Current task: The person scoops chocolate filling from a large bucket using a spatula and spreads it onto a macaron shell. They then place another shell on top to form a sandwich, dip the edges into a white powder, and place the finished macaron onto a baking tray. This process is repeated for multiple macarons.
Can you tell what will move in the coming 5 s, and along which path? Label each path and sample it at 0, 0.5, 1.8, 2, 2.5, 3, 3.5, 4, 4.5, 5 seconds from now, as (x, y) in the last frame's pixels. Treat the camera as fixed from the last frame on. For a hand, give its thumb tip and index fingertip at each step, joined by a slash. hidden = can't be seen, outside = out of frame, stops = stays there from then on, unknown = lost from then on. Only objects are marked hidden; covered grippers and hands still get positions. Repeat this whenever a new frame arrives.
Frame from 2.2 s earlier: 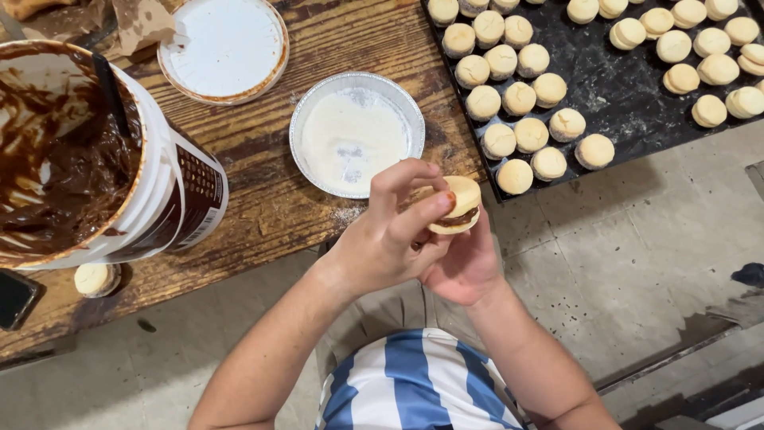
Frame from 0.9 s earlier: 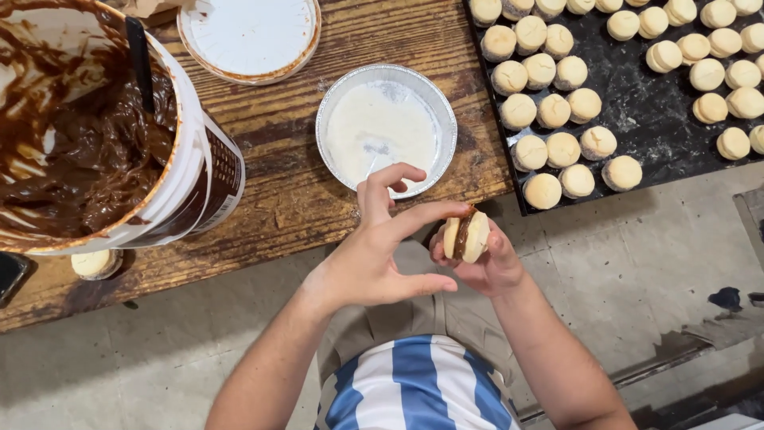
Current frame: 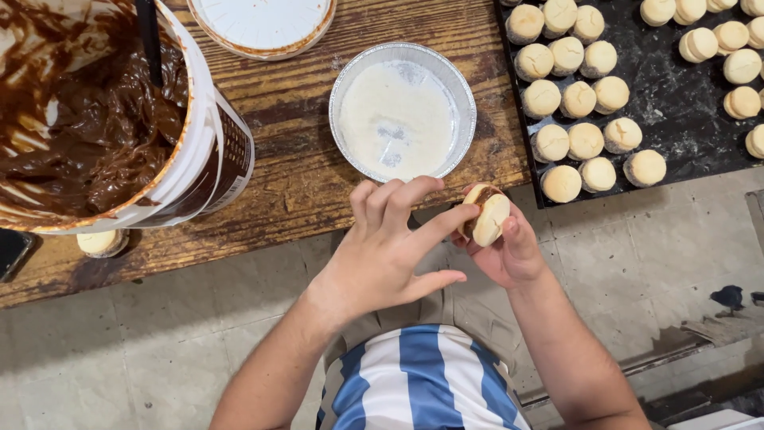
chocolate-filled macaron sandwich cookie: (485, 215) (459, 205) (448, 209) (450, 208) (447, 213) (444, 211) (443, 215) (445, 215) (443, 222) (447, 222)
left hand: (469, 275)/(468, 211) (455, 271)/(442, 204) (438, 266)/(429, 202) (438, 269)/(431, 205) (438, 271)/(429, 206) (435, 270)/(427, 209) (434, 269)/(426, 210) (437, 270)/(430, 209) (437, 269)/(429, 209) (441, 272)/(432, 218)
right hand: (509, 221)/(467, 193) (483, 198)/(447, 191) (464, 202)/(445, 201) (469, 201)/(446, 204) (466, 202)/(441, 208) (461, 204)/(442, 208) (460, 209)/(441, 214) (461, 200)/(440, 208) (462, 211)/(431, 223) (468, 212)/(433, 218)

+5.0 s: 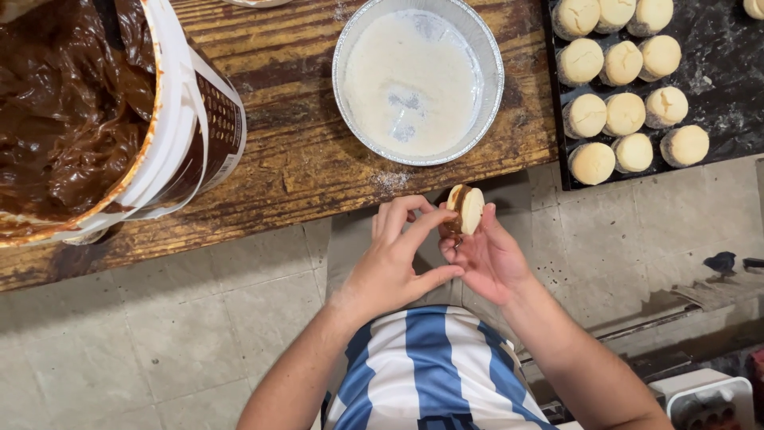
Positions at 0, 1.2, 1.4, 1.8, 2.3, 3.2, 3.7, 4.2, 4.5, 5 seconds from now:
chocolate-filled macaron sandwich cookie: (464, 210) (484, 194) (480, 196) (492, 190) (474, 110) (422, 63) (429, 72) (402, 77) (396, 61) (417, 69)
left hand: (460, 273)/(454, 214) (221, 222)/(82, 153) (255, 215)/(127, 158) (231, 339)/(235, 241) (319, 183)/(316, 145) (312, 124)/(308, 93) stops
right hand: (490, 201)/(449, 205) (516, 202)/(466, 175) (515, 207)/(466, 178) (516, 200)/(481, 162) (455, 138)/(480, 83) (412, 87)/(416, 54) (419, 92)/(416, 50) (392, 95)/(403, 49) (387, 88)/(390, 46) (406, 88)/(397, 43)

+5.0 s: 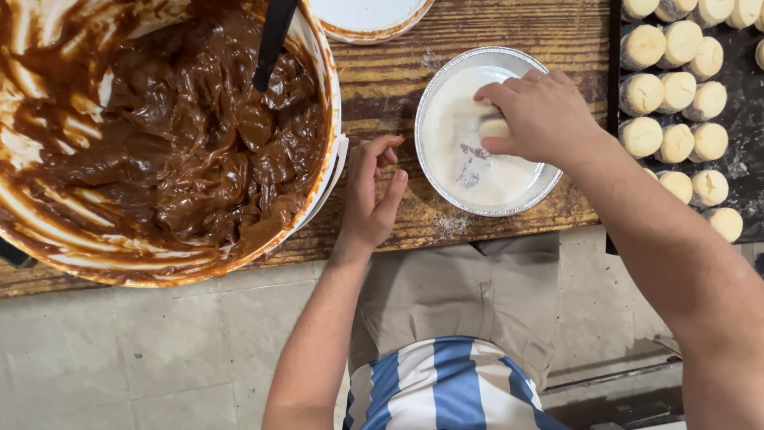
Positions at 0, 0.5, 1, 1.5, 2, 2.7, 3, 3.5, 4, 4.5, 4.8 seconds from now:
chocolate-filled macaron sandwich cookie: (495, 127) (486, 124) (485, 127) (493, 126) (517, 149) (511, 171) stops
left hand: (403, 175)/(402, 143) (402, 174)/(401, 143) (401, 174)/(399, 143) (402, 172)/(399, 141) (405, 171)/(400, 140) (389, 168)/(377, 138) (379, 162)/(363, 135) (370, 161)/(356, 133) (376, 161)/(360, 134) (380, 163)/(366, 135) (388, 171)/(377, 138)
right hand: (482, 144)/(478, 99) (479, 148)/(484, 107) (479, 151)/(481, 112) (487, 148)/(486, 102) (506, 171)/(511, 130) (504, 192)/(502, 156) (505, 194)/(513, 157) (509, 192)/(506, 154) (510, 201)/(512, 158) (505, 201)/(504, 160) (512, 194)/(509, 158)

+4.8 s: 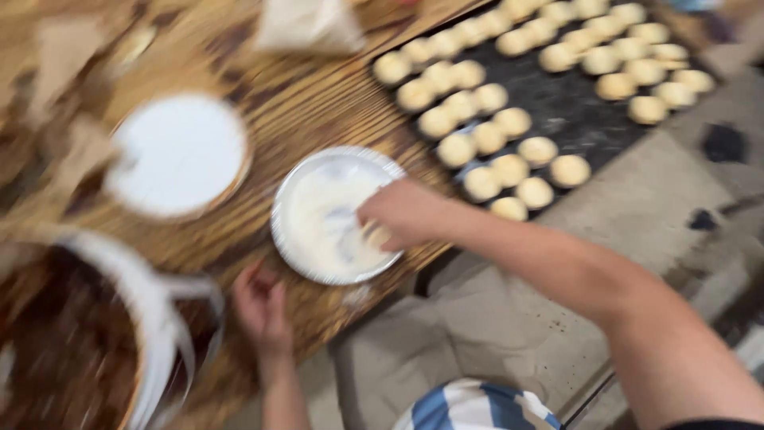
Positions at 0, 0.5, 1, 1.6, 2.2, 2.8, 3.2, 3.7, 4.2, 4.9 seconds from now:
right hand: (385, 245)/(365, 221) (384, 249)/(365, 221) (374, 252)/(360, 221) (382, 251)/(366, 221) (380, 253)/(367, 225) (386, 253)/(367, 228) (384, 250)/(365, 224) (382, 257)/(366, 228) (373, 255)/(352, 229) (384, 255)/(361, 229)

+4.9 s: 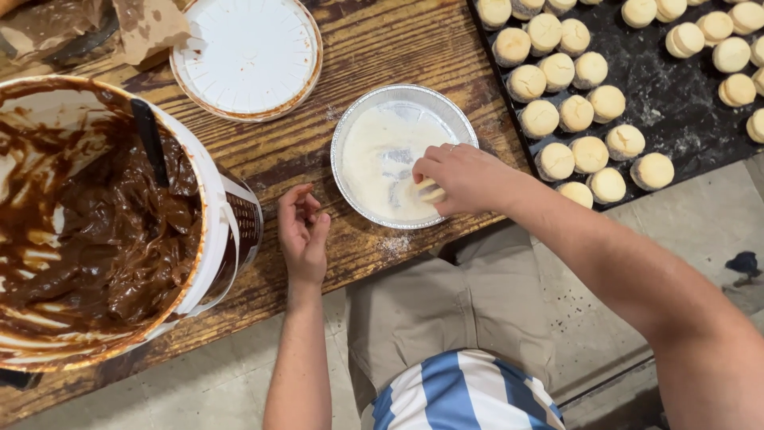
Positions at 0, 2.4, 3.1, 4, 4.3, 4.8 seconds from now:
chocolate-filled macaron sandwich cookie: (431, 191) (639, 31) (627, 29) hidden hidden hidden
left hand: (324, 210)/(310, 187) (300, 229)/(280, 204) (338, 230)/(321, 202) outside outside outside
right hand: (437, 210)/(419, 178) (635, 21)/(642, 24) outside (85, 429)/(35, 389) outside outside

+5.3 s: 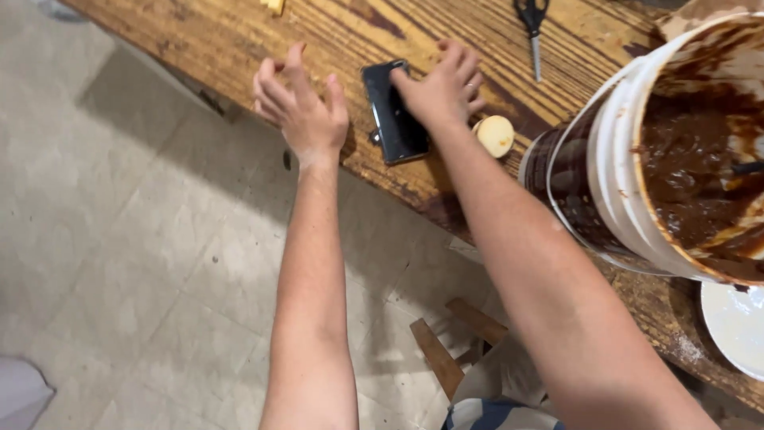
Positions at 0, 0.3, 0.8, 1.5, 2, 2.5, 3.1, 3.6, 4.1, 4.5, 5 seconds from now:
left hand: (330, 76)/(300, 49) (333, 75)/(298, 45) (336, 76)/(298, 48) (335, 76)/(298, 55) (330, 72)/(294, 54) (330, 72)/(292, 51) (326, 73)/(286, 52) (324, 74)/(282, 51) (328, 70)/(296, 52) (325, 73)/(282, 53) (325, 73)/(282, 53)
right hand: (395, 74)/(440, 48) (405, 84)/(448, 50) (404, 89)/(448, 54) (402, 95)/(452, 53) (412, 90)/(448, 54) (411, 94)/(447, 53) (417, 70)/(449, 56) (420, 71)/(454, 54) (424, 70)/(448, 52) stops

